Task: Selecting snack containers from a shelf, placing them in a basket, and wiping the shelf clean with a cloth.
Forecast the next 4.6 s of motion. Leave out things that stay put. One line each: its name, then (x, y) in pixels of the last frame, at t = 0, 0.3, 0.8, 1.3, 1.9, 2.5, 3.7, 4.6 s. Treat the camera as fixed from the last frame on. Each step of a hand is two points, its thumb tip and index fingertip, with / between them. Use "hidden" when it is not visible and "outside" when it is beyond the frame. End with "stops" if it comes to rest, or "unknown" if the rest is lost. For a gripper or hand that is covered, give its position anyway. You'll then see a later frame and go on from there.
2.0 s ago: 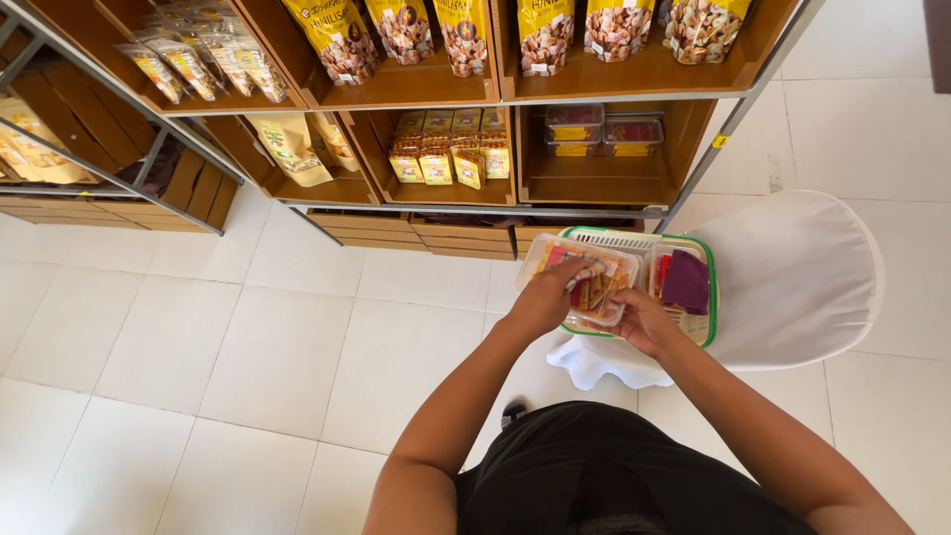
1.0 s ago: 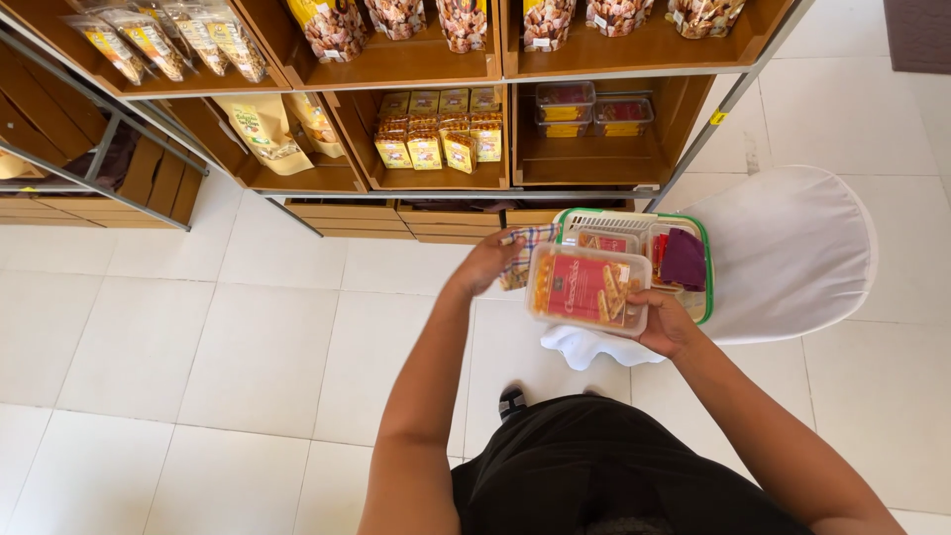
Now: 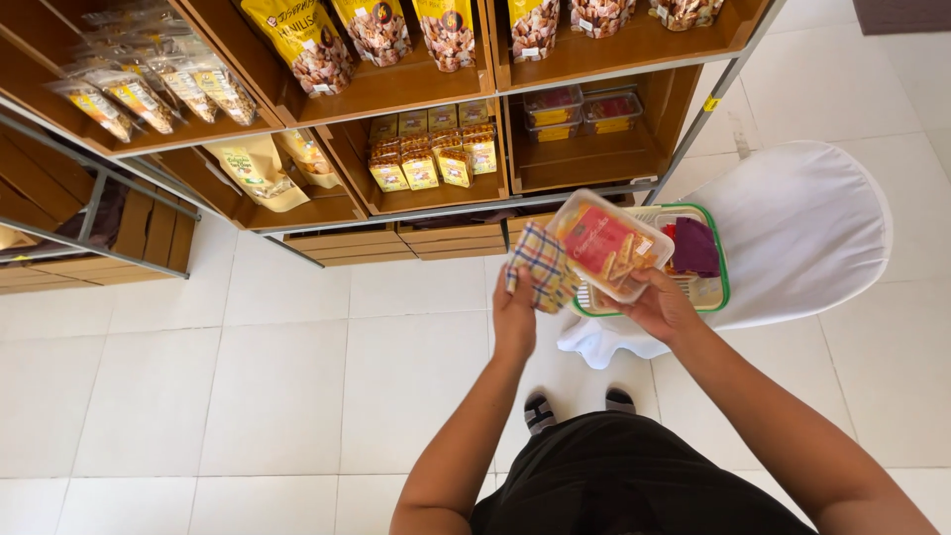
clear cheese sticks container with red label: (608, 245) (594, 292) (693, 209) (750, 94) (744, 5) (666, 84) (632, 98) (665, 71)
plaid cloth: (541, 267) (635, 237) (549, 225) (614, 255) (605, 194) (587, 172) (616, 146) (612, 250)
left hand: (529, 270)/(533, 256) (619, 247)/(643, 229) (546, 216)/(543, 208) (603, 228)/(599, 223) (607, 177)/(603, 168) (576, 159)/(579, 154) (610, 142)/(615, 131) (607, 255)/(608, 235)
right hand: (634, 273)/(629, 263) (622, 314)/(616, 295) (677, 290)/(665, 279) (688, 217)/(700, 204) (680, 187)/(690, 163) (652, 180)/(649, 185) (630, 104)/(630, 119) (673, 271)/(677, 270)

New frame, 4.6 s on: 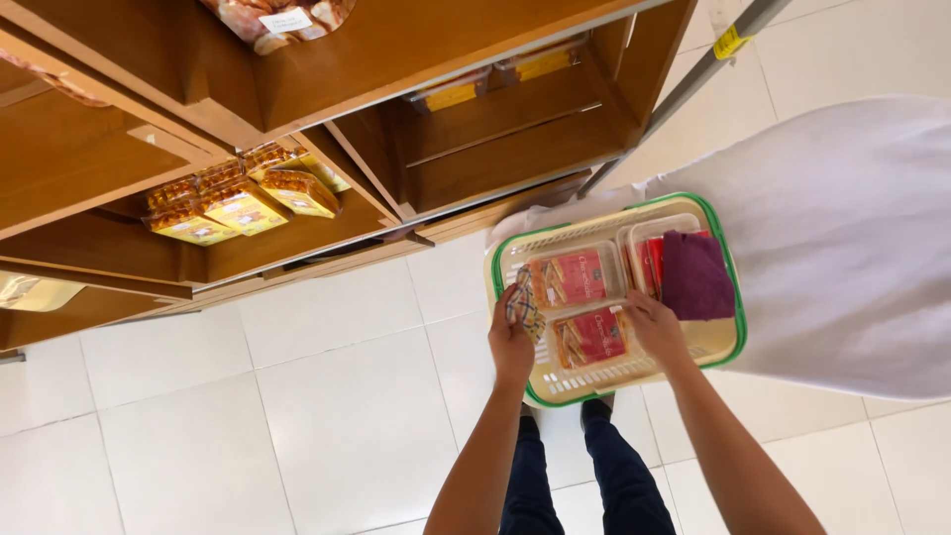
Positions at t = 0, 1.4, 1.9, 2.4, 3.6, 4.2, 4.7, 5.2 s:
clear cheese sticks container with red label: (590, 337) (566, 378) (519, 494) outside outside outside outside outside
plaid cloth: (525, 306) (492, 375) (407, 453) outside outside outside (429, 526) (532, 499)
left hand: (520, 315)/(516, 283) (495, 391)/(485, 362) (406, 483)/(411, 442) outside outside outside (415, 533)/(411, 482) (498, 496)/(523, 463)
right hand: (624, 306)/(629, 293) (594, 385)/(613, 348) (573, 485)/(567, 445) (559, 530)/(530, 493) outside/(642, 469) outside/(635, 487) outside/(604, 515) outside/(574, 470)

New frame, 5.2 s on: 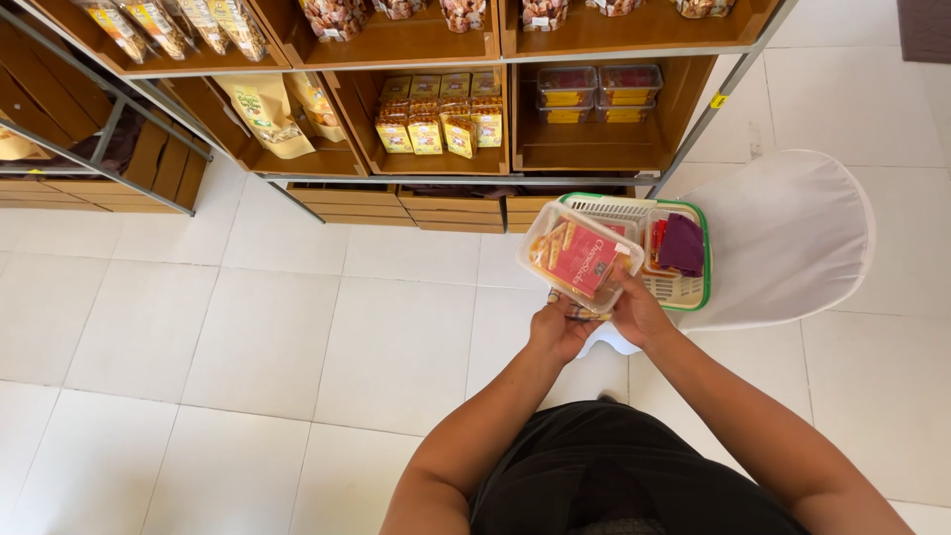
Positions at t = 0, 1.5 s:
clear cheese sticks container with red label: (580, 256) (605, 243)
plaid cloth: (574, 308) (560, 282)
left hand: (558, 297)/(575, 289) (547, 256)/(551, 250)
right hand: (618, 261)/(612, 255) (637, 243)/(651, 231)

